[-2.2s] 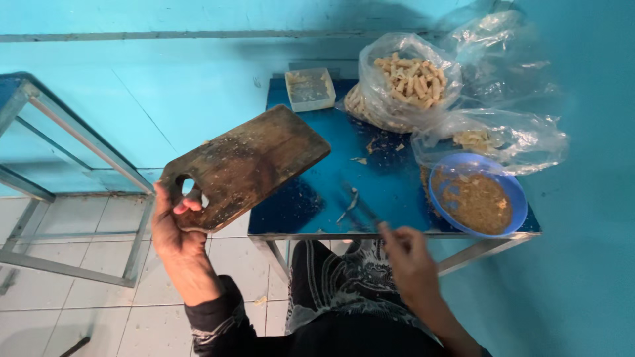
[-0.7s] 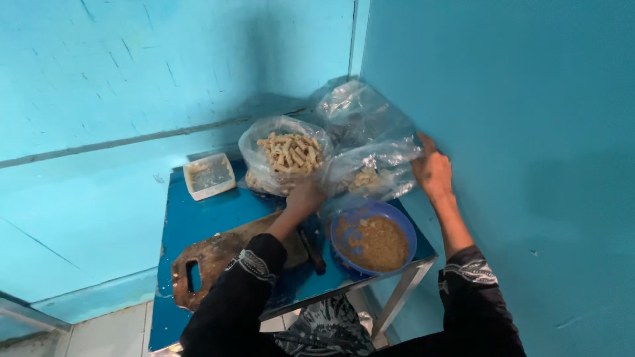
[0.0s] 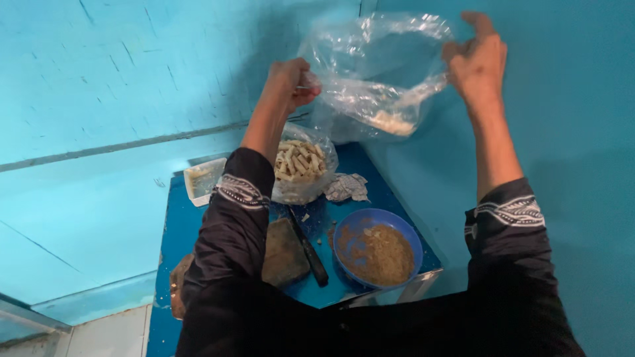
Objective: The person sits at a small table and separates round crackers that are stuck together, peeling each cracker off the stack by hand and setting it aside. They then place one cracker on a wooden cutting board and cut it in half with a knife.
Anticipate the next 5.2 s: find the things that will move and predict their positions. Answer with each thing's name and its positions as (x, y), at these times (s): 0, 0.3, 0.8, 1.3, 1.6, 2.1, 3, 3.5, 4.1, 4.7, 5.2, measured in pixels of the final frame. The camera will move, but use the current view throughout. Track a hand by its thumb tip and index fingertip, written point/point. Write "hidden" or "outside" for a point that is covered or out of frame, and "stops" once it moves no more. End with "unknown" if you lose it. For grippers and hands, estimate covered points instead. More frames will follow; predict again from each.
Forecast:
large, nearly empty clear plastic bag: (375, 79) (373, 82) (361, 96) (369, 86) (368, 89) (354, 78) (380, 70) (373, 100) (370, 101) (387, 113) (395, 113)
white checked cloth: (345, 187) (345, 187) (345, 187) (345, 187) (345, 187) (347, 186) (357, 164) (366, 186) (408, 204) (418, 287) (390, 255)
left hand: (311, 64)/(311, 73) (306, 70)/(304, 77) (285, 63)/(284, 64) (297, 46)/(294, 28) (302, 63)/(297, 47) (290, 53)/(280, 34) (281, 61)/(270, 37) (315, 92)/(305, 81) (326, 116)/(297, 95) (310, 141)/(273, 112) (325, 205)/(303, 196)
right hand: (446, 60)/(455, 27) (447, 47)/(455, 20) (445, 62)/(437, 46) (444, 64)/(440, 24) (423, 101)/(449, 87) (346, 184)/(336, 174) (359, 159)/(348, 154) (382, 195)/(361, 182) (406, 202)/(407, 203) (433, 277)/(431, 274) (396, 250)/(401, 237)

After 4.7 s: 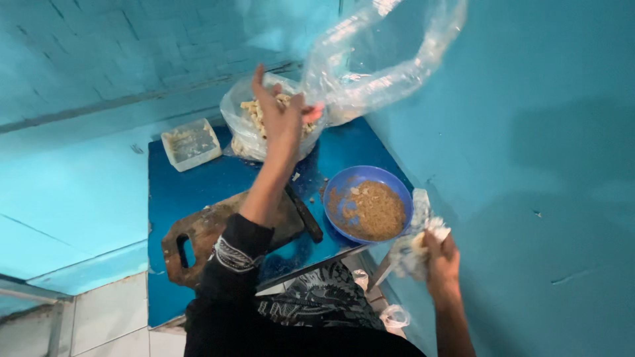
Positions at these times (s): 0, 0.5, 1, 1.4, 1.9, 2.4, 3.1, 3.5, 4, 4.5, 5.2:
large, nearly empty clear plastic bag: (382, 64) (390, 64) (390, 64) (412, 102) (404, 157) stops
white checked cloth: (415, 243) (386, 214) (392, 213) (422, 177) (346, 198) (322, 184) (335, 194) (315, 191) (318, 189) (318, 169) (309, 219)
blue plastic bowl of crumbs: (368, 204) (368, 204) (349, 186) (333, 183) (344, 162) (335, 152) (329, 148) (322, 150) (308, 154) (253, 188) (163, 168)
left hand: (299, 99)/(257, 68) (319, 167)/(296, 159) (326, 164)/(304, 161) (302, 166)/(302, 169) (310, 153)/(312, 158) (301, 148)/(304, 153) (290, 148)/(294, 153) (286, 146)/(290, 150) (273, 150)/(274, 157) (211, 189)/(215, 194) (131, 188)/(138, 193)
right hand: (429, 232)/(427, 230) (392, 209)/(397, 196) (400, 195)/(396, 193) (431, 155)/(428, 145) (338, 173)/(341, 156) (315, 172)/(315, 156) (325, 206)/(335, 181) (327, 174)/(333, 160) (312, 155)/(316, 136) (320, 159)/(318, 144) (334, 209)/(318, 212)

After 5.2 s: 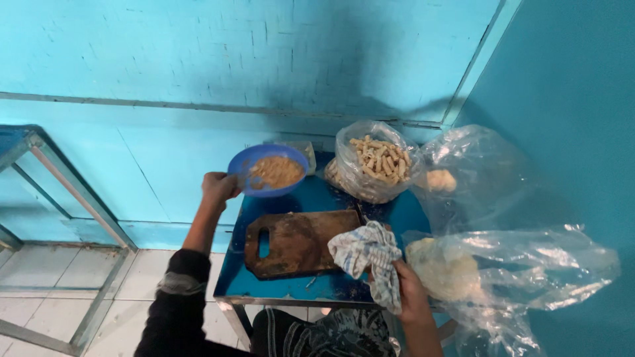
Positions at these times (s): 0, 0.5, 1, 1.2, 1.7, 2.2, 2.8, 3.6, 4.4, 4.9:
wooden cutting board: (303, 243) (303, 243) (303, 243) (303, 243) (303, 243) (303, 243) (303, 243) (303, 243) (303, 243) (317, 237)
large, nearly empty clear plastic bag: (498, 223) (498, 223) (498, 223) (498, 223) (534, 183) (532, 191) (505, 225) stops
white checked cloth: (369, 258) (360, 240) (319, 199) (319, 199) (319, 199) (319, 199) (319, 199) (322, 199) (430, 248) (427, 245)
blue plastic bowl of crumbs: (268, 170) (300, 155) (304, 152) stops
small clear plastic bag: (464, 293) (464, 293) (464, 293) (464, 293) (462, 267) (563, 328) outside (187, 237) (280, 189) (278, 180)
stack of round crackers: (444, 270) (444, 270) (444, 270) (444, 270) (447, 266) (565, 334) outside (187, 236) (280, 190) (278, 181)
left hand: (236, 177)/(239, 183) (282, 151)/(275, 165) (287, 190)/(279, 173) (409, 273)/(392, 238) (456, 157)/(454, 163) (457, 195)/(451, 168) (442, 301)/(401, 229) (208, 247)/(207, 239) (276, 178)/(254, 174) (267, 245)/(239, 240)
right hand: (395, 258)/(379, 255) (379, 240)/(376, 220) (380, 330)/(371, 315) outside/(466, 347) (429, 299)/(445, 256) outside/(595, 349) outside/(572, 352) (329, 196)/(325, 188) (446, 247)/(443, 229) (425, 252)/(429, 241)

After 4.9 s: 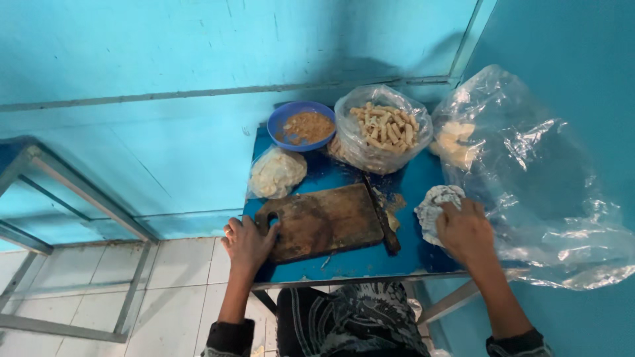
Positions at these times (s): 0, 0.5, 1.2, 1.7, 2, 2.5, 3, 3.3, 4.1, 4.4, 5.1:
wooden cutting board: (321, 222) (320, 219) (321, 199) (324, 191) (321, 191) (315, 201) (309, 241) (312, 239) (318, 244) stops
white checked cloth: (440, 210) (439, 196) (355, 265) (299, 241) (321, 226) (348, 258) (437, 191) (425, 185) stops
plastic bag full of cracker strips: (382, 129) (382, 129) (382, 129) (382, 129) (382, 129) (382, 129) (382, 129) (382, 129) (388, 112) (397, 89) (394, 114)
left hand: (277, 227)/(249, 225) (268, 209)/(249, 208) (275, 180)/(279, 179) (281, 169)/(285, 168) (278, 172)/(282, 172) (263, 187)/(269, 184) (262, 226)/(261, 215) (280, 218)/(261, 217) (358, 74)/(356, 75) (367, 59)/(365, 66) (336, 118)/(331, 118)
right hand: (439, 217)/(441, 206) (450, 199)/(456, 174) (365, 282)/(342, 266) (297, 259)/(299, 232) (327, 226)/(314, 219) (377, 261)/(351, 260) (431, 209)/(414, 182) (432, 126)/(444, 129) (429, 66)/(432, 74) (448, 54)/(444, 64) (444, 104)/(450, 91)

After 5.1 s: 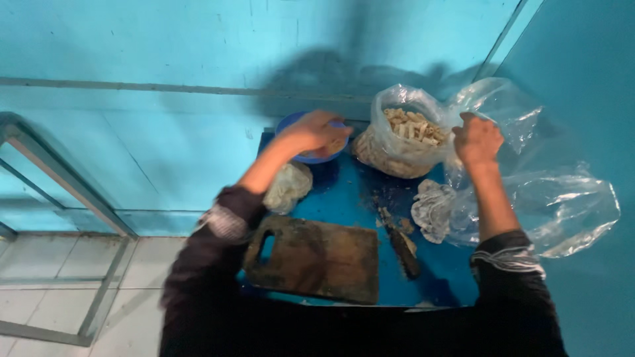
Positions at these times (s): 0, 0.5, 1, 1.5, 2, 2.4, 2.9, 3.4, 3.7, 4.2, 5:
small clear plastic bag: (288, 187) (288, 187) (283, 183) (301, 181) (303, 167) (280, 220) (310, 233) (298, 231) (288, 227) (297, 223) (301, 218)
stack of round crackers: (288, 187) (288, 187) (282, 183) (298, 178) (298, 165) (280, 218) (283, 237) (277, 232) (264, 229) (274, 230) (292, 219)
left hand: (348, 131)/(341, 130) (234, 222)/(243, 216) (284, 201)/(271, 172) (284, 158)/(282, 161) (263, 152)/(253, 146) (241, 181)/(282, 173) (254, 221)/(279, 205) (235, 209)/(268, 192) (222, 205)/(259, 190) (227, 204)/(273, 191) (240, 187)/(283, 181)
right hand: (453, 128)/(461, 115) (457, 128)/(454, 123) (390, 327)/(376, 314) (356, 242)/(354, 229) (299, 161)/(305, 145) (309, 228)/(294, 178) (371, 210)/(368, 201) (356, 212)/(349, 204) (362, 194)/(357, 191) (342, 188)/(332, 197) (316, 214)/(319, 200)

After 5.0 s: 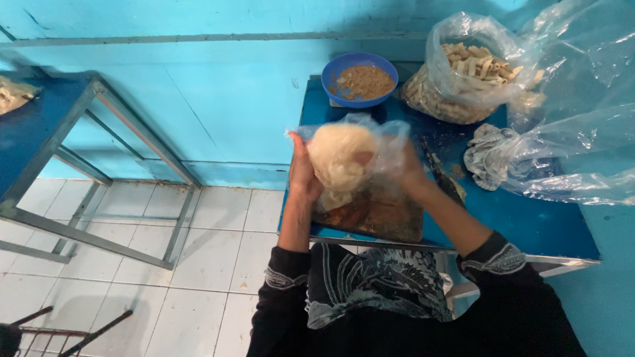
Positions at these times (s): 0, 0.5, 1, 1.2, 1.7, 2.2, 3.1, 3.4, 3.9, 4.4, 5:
large, nearly empty clear plastic bag: (577, 107) (577, 107) (577, 107) (577, 107) (577, 107) (577, 107) (577, 107) (619, 105) (589, 109) (601, 112) (601, 112)
small clear plastic bag: (349, 159) (345, 118) (350, 111) stops
stack of round crackers: (341, 156) (367, 99) (504, 98) (437, 163) (366, 204) (370, 187) (353, 206) (351, 206) (352, 203) (374, 198) (386, 210)
left hand: (289, 134)/(330, 129) (277, 97)/(308, 93) (284, 89)/(287, 112) (276, 86)/(277, 114) (309, 129)/(287, 107) (302, 187)/(290, 170) (342, 210)/(326, 186) (340, 208)/(321, 182) (340, 204)/(325, 180) (347, 198)/(360, 196) (370, 215)/(378, 209)
right hand: (363, 160)/(366, 147) (380, 102)/(395, 91) (510, 103)/(524, 83) (443, 160)/(456, 154) (381, 229)/(377, 210) (387, 195)/(390, 188) (449, 192)/(448, 180) (604, 112)/(606, 113) (633, 69)/outside (379, 229)/(385, 201) (402, 216)/(408, 213)

